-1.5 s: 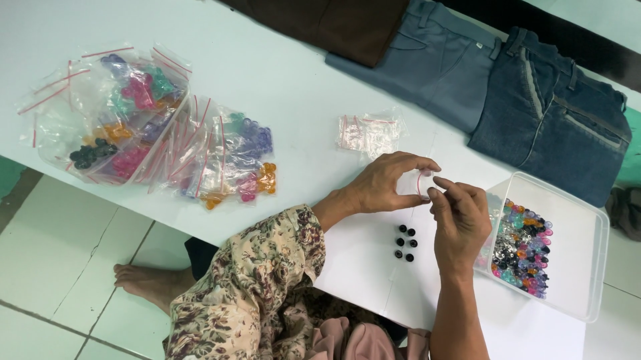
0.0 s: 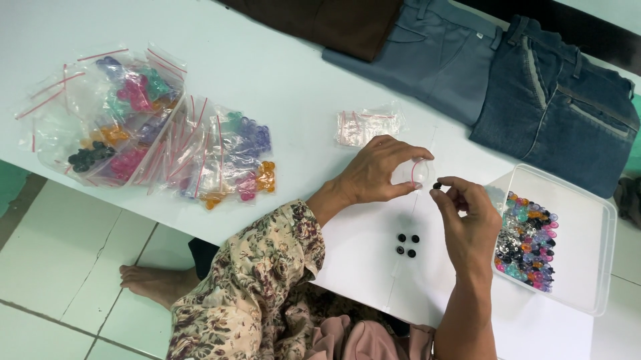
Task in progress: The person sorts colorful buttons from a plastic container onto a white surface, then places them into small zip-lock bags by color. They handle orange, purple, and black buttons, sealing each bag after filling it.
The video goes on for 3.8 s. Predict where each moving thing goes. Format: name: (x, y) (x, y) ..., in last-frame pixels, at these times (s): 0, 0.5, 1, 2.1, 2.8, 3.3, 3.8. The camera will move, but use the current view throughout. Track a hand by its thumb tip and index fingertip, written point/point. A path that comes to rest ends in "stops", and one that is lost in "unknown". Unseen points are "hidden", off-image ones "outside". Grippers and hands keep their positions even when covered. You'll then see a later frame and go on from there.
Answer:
small clear zip-lock bag: (411, 174) (411, 178) (413, 181) (407, 160) (404, 153) (402, 152) (411, 166)
black button: (437, 186) (423, 185) hidden hidden hidden hidden hidden
black button: (402, 238) (402, 238) (402, 238) (407, 221) (440, 168) hidden hidden
left hand: (418, 186)/(430, 153) (415, 191)/(433, 161) (418, 195)/(436, 166) (419, 176)/(422, 145) (418, 169)/(419, 135) (416, 168)/(417, 133) (422, 181)/(428, 147)
right hand: (436, 191)/(442, 181) (424, 190)/(428, 178) (433, 185)/(436, 176) (408, 226)/(407, 217) (433, 167)/(437, 157) (417, 136)/(417, 130) (435, 179)/(439, 172)

